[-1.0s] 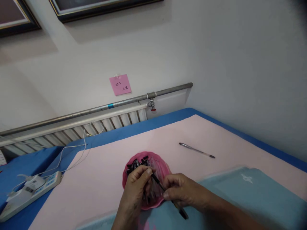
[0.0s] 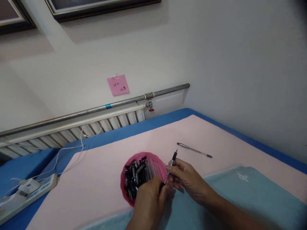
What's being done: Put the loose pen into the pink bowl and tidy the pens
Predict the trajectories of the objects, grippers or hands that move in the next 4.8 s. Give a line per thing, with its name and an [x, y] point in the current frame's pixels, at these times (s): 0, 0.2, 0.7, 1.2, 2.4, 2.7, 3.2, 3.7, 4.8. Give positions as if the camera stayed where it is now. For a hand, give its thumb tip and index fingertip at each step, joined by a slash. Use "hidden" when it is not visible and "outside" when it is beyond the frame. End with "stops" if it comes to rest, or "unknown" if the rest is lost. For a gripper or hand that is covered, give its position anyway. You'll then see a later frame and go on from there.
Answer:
clear pen with black ends: [195, 150] [195, 150] [195, 150] [195, 150] [191, 154] [181, 156] [177, 161] [175, 169] [171, 187]
left hand: [168, 184]/[168, 192] [165, 178]/[171, 199] [173, 184]/[167, 191] [171, 184]/[166, 196] [138, 168]/[140, 169] [137, 167]/[140, 165] [138, 164]/[140, 167] [138, 166]/[140, 160] [133, 161]/[134, 165]
right hand: [166, 165]/[169, 169] [167, 164]/[169, 168] [167, 164]/[170, 168] [166, 165]/[169, 169] [189, 154]/[190, 153] [183, 155]/[181, 158] [176, 160]/[175, 163] [173, 164]/[172, 168] [166, 182]/[168, 182]

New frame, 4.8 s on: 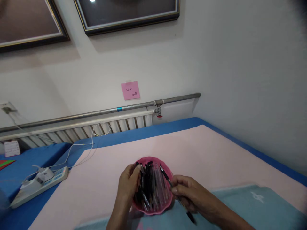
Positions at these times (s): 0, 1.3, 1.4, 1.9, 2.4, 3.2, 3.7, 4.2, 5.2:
clear pen with black ends: [177, 194] [173, 204] [174, 204] [172, 204] [172, 204] [179, 201] [181, 198] [180, 200] [178, 194]
left hand: [141, 164]/[141, 168] [159, 173]/[161, 176] [158, 173]/[159, 177] [157, 171]/[157, 174] [157, 171]/[158, 174] [139, 163]/[135, 173] [138, 166]/[136, 164] [139, 164]/[134, 177] [139, 164]/[135, 164]
right hand: [172, 189]/[175, 189] [171, 202]/[173, 202] [170, 202]/[173, 200] [169, 196]/[175, 203] [169, 197]/[171, 198] [175, 199]/[175, 198] [174, 191]/[177, 194] [175, 196]/[174, 197] [172, 187]/[175, 188]

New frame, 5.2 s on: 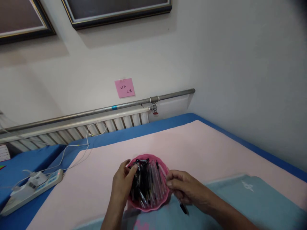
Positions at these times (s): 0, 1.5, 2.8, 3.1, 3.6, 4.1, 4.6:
clear pen with black ends: [174, 189] [172, 176] hidden hidden hidden hidden hidden
left hand: [135, 162]/[131, 162] [172, 183]/[170, 198] [148, 171]/[149, 177] [152, 175]/[155, 173] [154, 174]/[158, 176] [156, 169]/[154, 170] [156, 166]/[154, 170]
right hand: [168, 182]/[171, 184] [171, 167]/[173, 170] [177, 164]/[175, 167] [190, 167]/[186, 168] [184, 178]/[180, 176] [185, 179]/[180, 177] [178, 177]/[176, 171]

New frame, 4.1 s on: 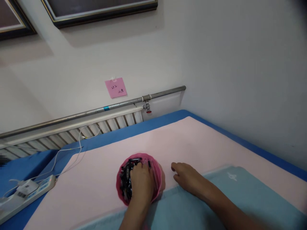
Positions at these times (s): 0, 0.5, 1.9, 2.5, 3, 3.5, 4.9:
clear pen with black ends: hidden hidden [146, 180] [152, 168] [146, 179] [149, 173] [151, 165]
left hand: [148, 167]/[147, 168] [149, 164]/[147, 168] [129, 158]/[132, 164] [123, 160]/[125, 166] [133, 162]/[133, 171] [136, 166]/[137, 168] [135, 166]/[139, 166]
right hand: [177, 175]/[172, 173] [170, 173]/[169, 168] [147, 188]/[148, 186] [153, 175]/[155, 176] [150, 188]/[149, 184] [154, 183]/[155, 178] [151, 177]/[156, 172]

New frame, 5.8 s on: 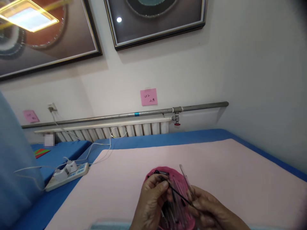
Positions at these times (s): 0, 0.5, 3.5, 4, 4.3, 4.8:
thin black pen refill: [183, 197] [179, 192] [180, 194] [178, 197] [177, 200] [164, 191]
left hand: [169, 182]/[168, 178] [154, 171]/[153, 171] [168, 179]/[166, 182] [168, 181]/[168, 181] [170, 181]/[168, 184] [161, 176]/[160, 181]

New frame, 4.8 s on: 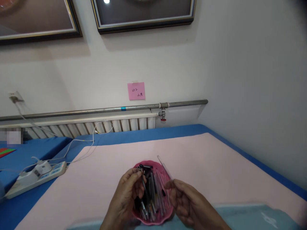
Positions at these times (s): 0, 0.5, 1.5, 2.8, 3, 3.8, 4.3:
left hand: [143, 170]/[142, 175] [135, 172]/[134, 175] [126, 169]/[127, 168] [132, 174]/[132, 174] [134, 171]/[133, 164] [144, 174]/[140, 165] [146, 175]/[141, 164]
right hand: [172, 179]/[166, 186] [173, 182]/[183, 198] [169, 188]/[164, 178] [168, 182]/[164, 169] stops

